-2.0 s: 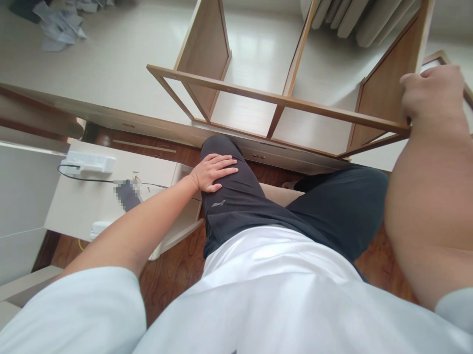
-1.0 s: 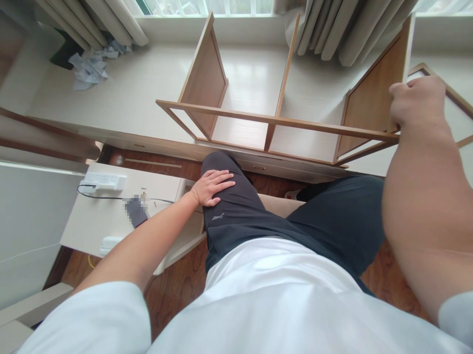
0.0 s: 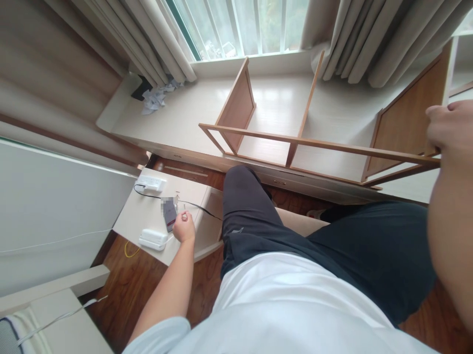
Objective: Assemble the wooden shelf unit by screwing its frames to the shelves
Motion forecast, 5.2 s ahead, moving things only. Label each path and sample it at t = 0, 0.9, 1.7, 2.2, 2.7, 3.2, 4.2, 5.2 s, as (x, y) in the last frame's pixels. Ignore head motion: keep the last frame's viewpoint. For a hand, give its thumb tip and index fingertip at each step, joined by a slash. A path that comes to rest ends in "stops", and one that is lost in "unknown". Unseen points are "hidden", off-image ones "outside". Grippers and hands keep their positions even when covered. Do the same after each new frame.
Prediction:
small metal screw: (185, 208) (179, 204) hidden hidden hidden hidden outside (439, 164)
left hand: (187, 213)/(187, 213) (182, 203)/(180, 205) unknown
right hand: (434, 118)/(425, 125) (425, 108)/(415, 118) (425, 110)/(417, 119) (421, 116)/(421, 117) (421, 115)/(430, 110) (432, 118)/(442, 111) outside (448, 164)/(427, 170)

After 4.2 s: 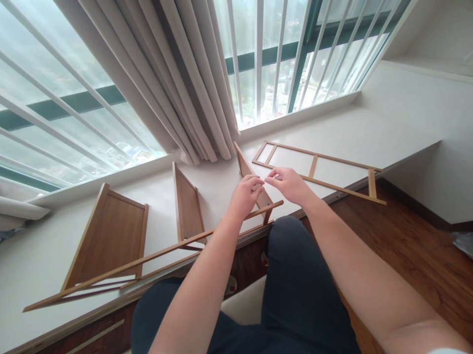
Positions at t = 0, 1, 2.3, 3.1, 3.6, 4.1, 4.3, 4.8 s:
small metal screw: (264, 181) (277, 212) (274, 208) (276, 207) (275, 208) hidden hidden hidden
left hand: (263, 188)/(266, 185) (270, 192)/(273, 196) (273, 194)/(275, 201) (279, 201)/(278, 205) (278, 202)/(278, 205) (280, 207)/(278, 204) stops
right hand: (265, 178)/(268, 183) (279, 213)/(278, 216) (274, 208)/(277, 213) (275, 207)/(276, 212) (274, 209)/(276, 213) (291, 219)/(288, 226) (304, 223)/(307, 232) (327, 213)/(324, 222)

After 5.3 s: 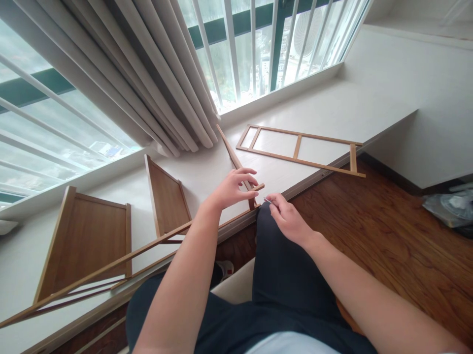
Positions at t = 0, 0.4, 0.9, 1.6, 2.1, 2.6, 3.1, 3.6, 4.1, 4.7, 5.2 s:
metal hex key: (268, 202) (263, 196) (260, 198) stops
right hand: (270, 205)/(265, 201) (266, 201)/(270, 206) (263, 203)/(273, 211) (263, 203)/(272, 210) (259, 200)/(267, 210) (259, 198)/(264, 209) (262, 201)/(264, 210) (258, 203)/(266, 213) (258, 202)/(265, 213) (259, 200)/(269, 211) (258, 198)/(266, 212)

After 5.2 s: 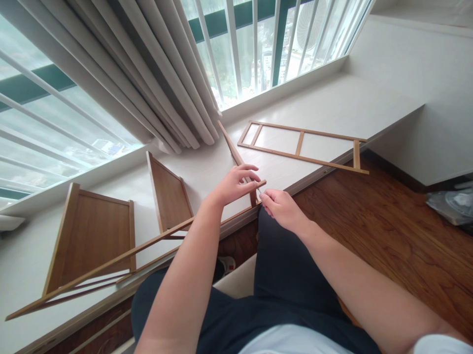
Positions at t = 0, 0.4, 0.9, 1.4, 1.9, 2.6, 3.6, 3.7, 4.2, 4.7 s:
right hand: (260, 194)/(267, 208) (259, 192)/(263, 204) (259, 195)/(262, 199) (262, 195)/(264, 205) (260, 196)/(261, 206) (258, 193)/(259, 205) (258, 191)/(262, 202) (259, 191)/(262, 201) (264, 188)/(260, 199) (276, 204)/(276, 199)

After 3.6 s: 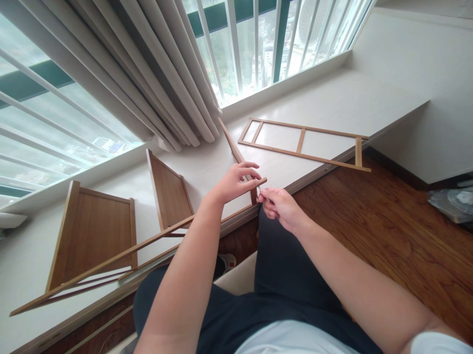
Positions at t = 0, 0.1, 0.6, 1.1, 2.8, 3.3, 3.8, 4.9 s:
right hand: (259, 189)/(263, 200) (259, 189)/(263, 199) (265, 186)/(261, 197) (276, 202)/(277, 197) unknown

